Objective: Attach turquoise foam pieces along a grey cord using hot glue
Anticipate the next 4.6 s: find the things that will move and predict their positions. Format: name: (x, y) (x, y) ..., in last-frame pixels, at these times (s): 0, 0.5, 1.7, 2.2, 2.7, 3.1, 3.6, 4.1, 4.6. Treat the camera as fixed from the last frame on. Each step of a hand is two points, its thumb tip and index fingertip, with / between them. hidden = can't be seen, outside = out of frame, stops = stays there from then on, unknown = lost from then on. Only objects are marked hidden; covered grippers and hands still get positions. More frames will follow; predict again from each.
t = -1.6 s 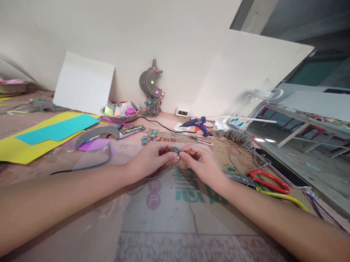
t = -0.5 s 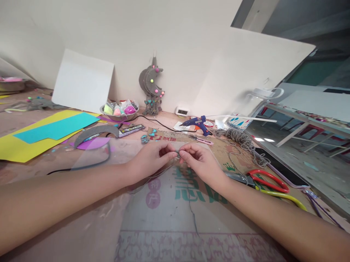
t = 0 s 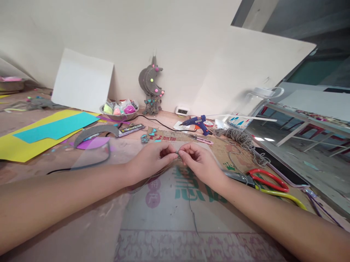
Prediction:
left hand: (178, 154)/(175, 159) (177, 154)/(175, 157) (168, 136)/(171, 135) (170, 142)/(170, 150) (169, 144)/(168, 149) (172, 143)/(168, 151) (173, 144)/(172, 150) (175, 147)/(173, 150) (172, 142)/(169, 150)

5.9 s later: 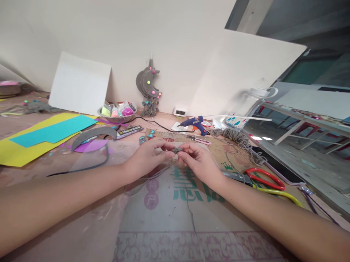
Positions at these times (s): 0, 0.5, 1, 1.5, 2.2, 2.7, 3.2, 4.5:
grey cord with turquoise foam ornament: (176, 152) (175, 151) (174, 154) (174, 150) (171, 145) (173, 147) stops
small pink thread snips: (200, 140) (200, 140) (200, 140) (200, 140) (199, 141) (205, 132) (185, 143) (183, 146)
left hand: (174, 153)/(175, 150) (171, 152)/(170, 154) (172, 149)/(171, 155) (173, 150)/(172, 152) (172, 144)/(169, 147) (173, 148)/(168, 150) stops
right hand: (179, 152)/(178, 153) (179, 152)/(177, 155) (177, 154)/(176, 158) (183, 147)/(179, 156) (201, 141)/(195, 137) (207, 137)/(199, 131) (191, 147)/(185, 138) (187, 152)/(183, 142)

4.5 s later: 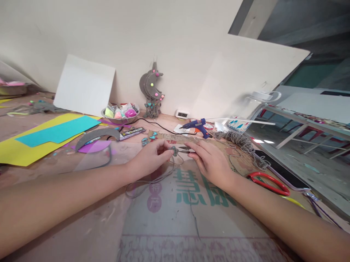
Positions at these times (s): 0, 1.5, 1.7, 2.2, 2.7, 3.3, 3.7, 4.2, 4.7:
grey cord with turquoise foam ornament: (174, 151) (177, 155) (176, 152) (177, 151) (172, 141) (180, 152) (181, 156) stops
left hand: (174, 152)/(169, 154) (176, 155)/(172, 158) (175, 153)/(171, 155) (175, 151)/(175, 154) (170, 142)/(168, 145) (177, 152)/(177, 154) (179, 156)/(176, 154) (177, 158)/(176, 160) (177, 159)/(172, 161)
right hand: (190, 155)/(186, 144) (189, 158)/(183, 149) (189, 158)/(184, 146) (190, 149)/(185, 142) (182, 158)/(185, 165) (183, 157)/(180, 157) (183, 157)/(182, 161) (183, 156)/(183, 162) (190, 151)/(187, 147)

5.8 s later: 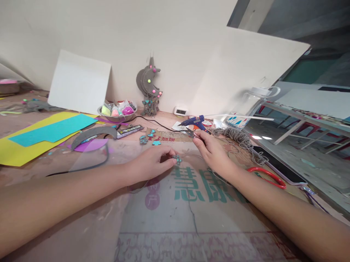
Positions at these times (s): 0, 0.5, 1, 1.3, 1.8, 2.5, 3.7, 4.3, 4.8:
grey cord with turquoise foam ornament: (178, 159) (177, 157) (174, 151) (176, 154) (176, 154) (175, 152) (177, 156) (176, 151) (177, 152)
small pink thread snips: (191, 134) (241, 97) (182, 149) (180, 149) (180, 150) (183, 148) (184, 142) stops
left hand: (176, 161)/(176, 164) (175, 159)/(173, 163) (172, 152)/(169, 156) (172, 154)/(169, 157) (173, 154)/(169, 158) (173, 153)/(170, 156) (175, 159)/(173, 161) (174, 154)/(171, 157) (175, 153)/(174, 155)
right hand: (195, 138)/(193, 141) (241, 110)/(232, 101) (187, 155)/(182, 145) (185, 156)/(182, 146) (186, 155)/(181, 147) (187, 154)/(183, 144) (182, 154)/(179, 156) (184, 150)/(179, 148) (181, 154)/(181, 157)

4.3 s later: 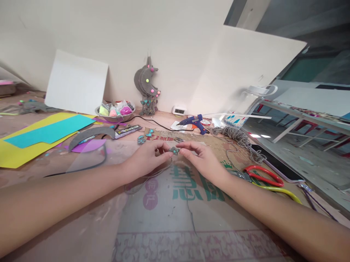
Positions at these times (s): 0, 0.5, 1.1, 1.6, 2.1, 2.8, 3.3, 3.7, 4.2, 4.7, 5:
right hand: (182, 149)/(177, 147) (179, 153)/(179, 156) (183, 154)/(182, 154) (187, 151)/(180, 146) (181, 152)/(181, 158) (180, 153)/(181, 158) (180, 154)/(180, 159) (179, 154)/(179, 159) (178, 159)/(178, 161) (179, 154)/(179, 159) (180, 152)/(179, 154)

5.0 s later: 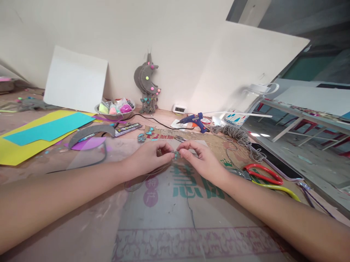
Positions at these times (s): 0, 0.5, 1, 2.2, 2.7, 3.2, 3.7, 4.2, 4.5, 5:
grey cord with turquoise foam ornament: (176, 154) (176, 151) (176, 153) (175, 154) (174, 152) (174, 153) (176, 150) (174, 150) (175, 149) (172, 145)
small pink thread snips: (182, 139) (182, 139) (182, 139) (182, 139) (182, 139) (182, 139) (182, 139) (182, 139) (183, 139) (195, 129)
left hand: (175, 155)/(172, 159) (175, 153)/(171, 157) (173, 154)/(172, 159) (173, 153)/(171, 157) (174, 149)/(176, 155) (172, 152)/(173, 156) (174, 154)/(174, 157) (172, 150)/(168, 155) (172, 149)/(169, 154) (170, 146)/(167, 150)
right hand: (181, 150)/(179, 152) (180, 151)/(180, 155) (180, 151)/(181, 156) (178, 155)/(179, 157) (180, 152)/(180, 156) (179, 153)/(179, 156) (181, 150)/(181, 154) (192, 142)/(188, 136) (191, 142)/(185, 140) (204, 135)/(196, 125)

